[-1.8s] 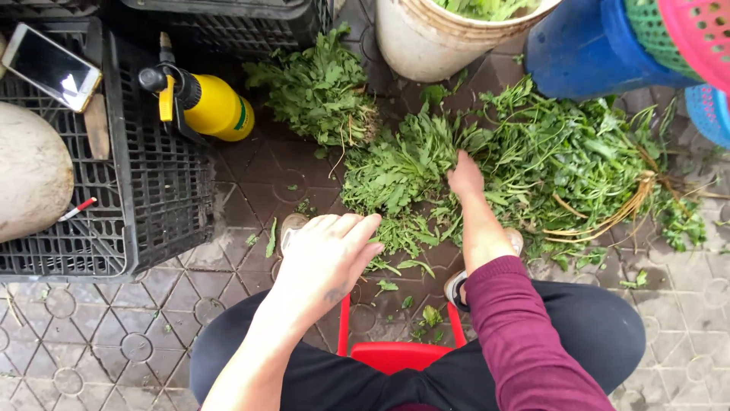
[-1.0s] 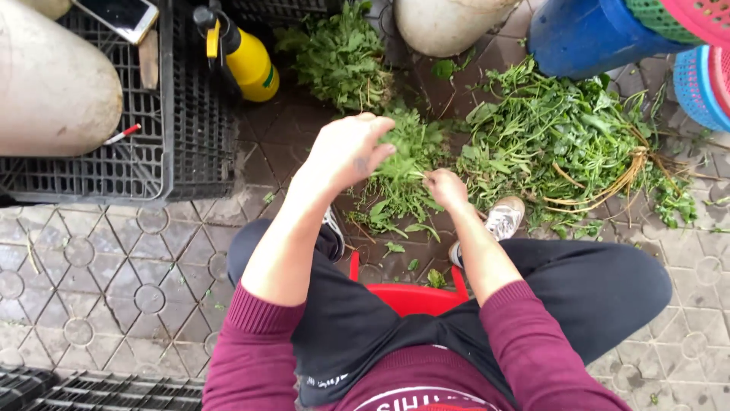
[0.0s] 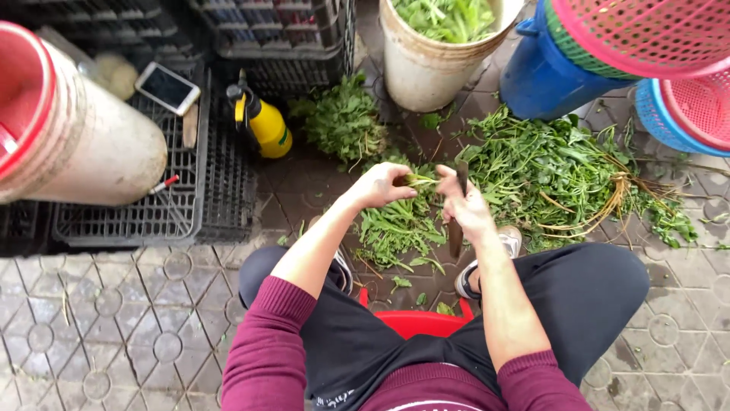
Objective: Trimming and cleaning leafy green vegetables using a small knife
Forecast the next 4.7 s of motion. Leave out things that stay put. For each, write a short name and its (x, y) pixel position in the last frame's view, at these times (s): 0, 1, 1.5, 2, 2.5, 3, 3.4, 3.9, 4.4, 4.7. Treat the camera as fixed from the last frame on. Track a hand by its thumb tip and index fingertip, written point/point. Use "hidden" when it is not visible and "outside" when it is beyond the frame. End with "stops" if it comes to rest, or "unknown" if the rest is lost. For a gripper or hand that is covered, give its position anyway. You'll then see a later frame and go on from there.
small knife with brown handle: (457, 212) (456, 219) (415, 241) (431, 211) (467, 218) (437, 224) (434, 228) (434, 246) (413, 215) (423, 208)
bunch of leafy green stalks: (406, 183) (407, 190) (375, 143) (391, 158) (413, 186) (413, 183) (417, 187) (405, 165) (353, 140) (357, 146)
left hand: (414, 195)/(410, 186) (417, 199)/(421, 168) (385, 142)/(389, 143) (393, 160)/(388, 158) (421, 199)/(426, 189) (414, 187)/(415, 182) (421, 194)/(417, 192) (418, 163)/(418, 160) (341, 110)/(350, 109) (342, 114)/(349, 116)
right hand: (446, 178)/(437, 173) (501, 180)/(477, 187) (411, 243)/(413, 236) (415, 218)/(415, 213) (441, 200)/(442, 193) (435, 183)/(434, 187) (442, 180)/(441, 188) (455, 206)/(452, 215) (401, 222)/(405, 223) (409, 206)/(410, 206)

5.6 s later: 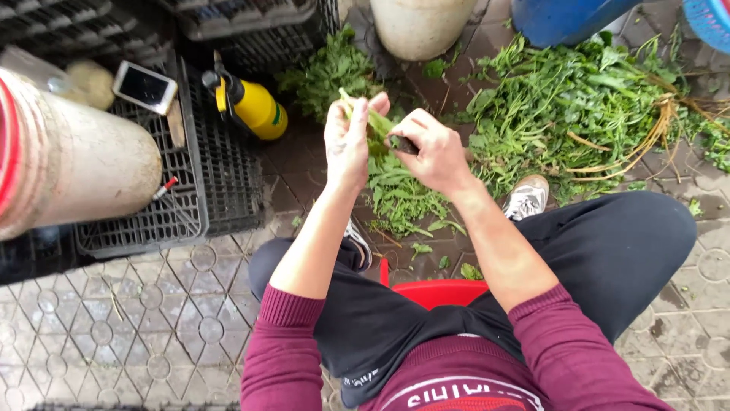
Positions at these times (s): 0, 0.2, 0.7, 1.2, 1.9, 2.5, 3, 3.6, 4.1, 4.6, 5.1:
small knife with brown handle: (403, 144) (434, 146) (413, 200) (439, 170) (453, 174) (444, 186) (451, 184) (416, 218) (443, 223) (429, 176) (467, 185)
bunch of leafy green stalks: (372, 123) (358, 108) (328, 103) (330, 92) (378, 137) (400, 163) (398, 182) (390, 136) (367, 111) (353, 127) (391, 150)
left hand: (361, 100)/(362, 102) (339, 85)/(341, 92) (307, 74)/(316, 68) (354, 80)/(352, 87) (394, 144)/(387, 140) (416, 162)/(411, 148) (418, 178)/(414, 158) (407, 132)/(408, 117) (363, 94)/(366, 67) (352, 103)/(359, 89) (413, 164)/(398, 146)
right hand: (389, 148)/(392, 135) (413, 143)/(416, 149) (410, 206)/(410, 194) (424, 173)/(425, 170) (428, 148)/(432, 145) (447, 145)/(431, 130) (475, 118)/(466, 124) (417, 220)/(412, 217) (424, 228)/(392, 217) (422, 178)/(421, 171) (460, 143)/(457, 145)

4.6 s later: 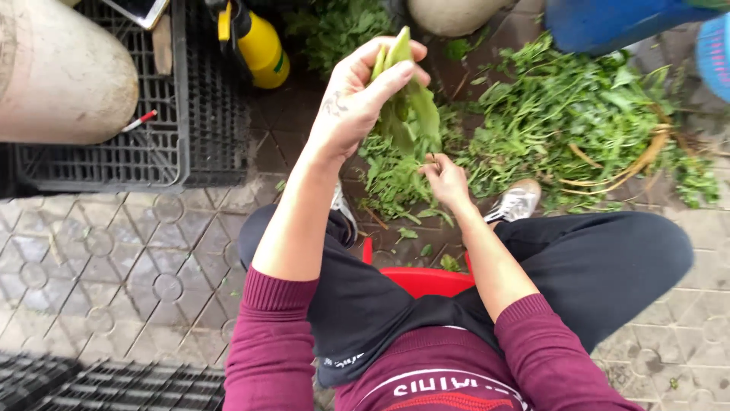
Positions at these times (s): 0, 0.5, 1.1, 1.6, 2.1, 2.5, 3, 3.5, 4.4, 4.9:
small knife with brown handle: (435, 164) (475, 181) (471, 185) (472, 181) (482, 179) (492, 164) (470, 149) (430, 194) (489, 183) (464, 196)
bunch of leafy green stalks: (403, 97) (417, 130) (430, 137) (428, 147) (438, 150) (427, 142) (428, 147) (435, 106) (430, 146) (430, 139)
left hand: (411, 68)/(419, 54) (439, 150)/(424, 128) (443, 143)/(435, 134) (449, 156)/(444, 143) (465, 151)/(463, 134) (456, 153)/(449, 122) (434, 159)/(441, 140) (457, 81)/(464, 75) (430, 155)/(435, 137) (422, 140)/(418, 136)
right hand: (428, 165)/(426, 157) (478, 137)/(475, 138) (524, 139)/(468, 130) (490, 134)/(481, 134) (472, 139)/(476, 131) (462, 143)/(467, 136) (458, 144)/(458, 137) (422, 197)/(429, 192) (469, 156)/(465, 154) (472, 145)/(460, 133)

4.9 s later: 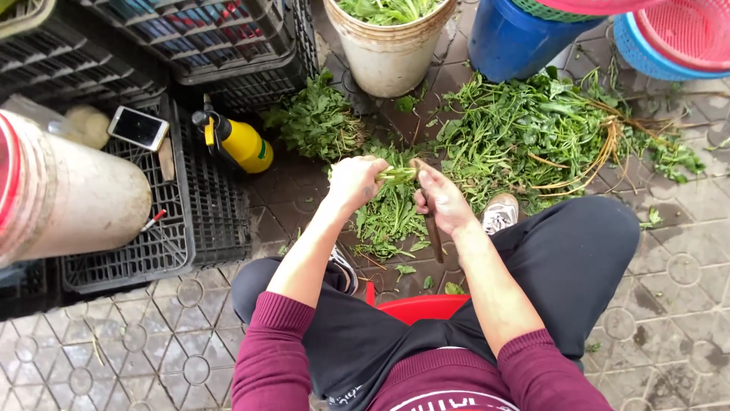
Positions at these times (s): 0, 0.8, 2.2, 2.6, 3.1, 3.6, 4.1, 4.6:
small knife with brown handle: (429, 217) (435, 199) (429, 207) (436, 234) (420, 218) (413, 205) (431, 203) (422, 190)
bunch of leafy green stalks: (388, 176) (400, 156) outside hidden hidden hidden hidden hidden
left hand: (383, 179)/(379, 176) (408, 160)/(406, 154) outside (361, 176)/(355, 153) (341, 172)/(334, 148) (361, 175)/(369, 162) (386, 171)/(387, 174) (390, 178)/(395, 188)
right hand: (420, 172)/(412, 165) (456, 149)/(438, 143) (446, 174)/(422, 179) (422, 218)/(424, 218) (404, 220)/(416, 218) (393, 193)/(394, 191) (447, 161)/(412, 171) (430, 165)/(410, 153)

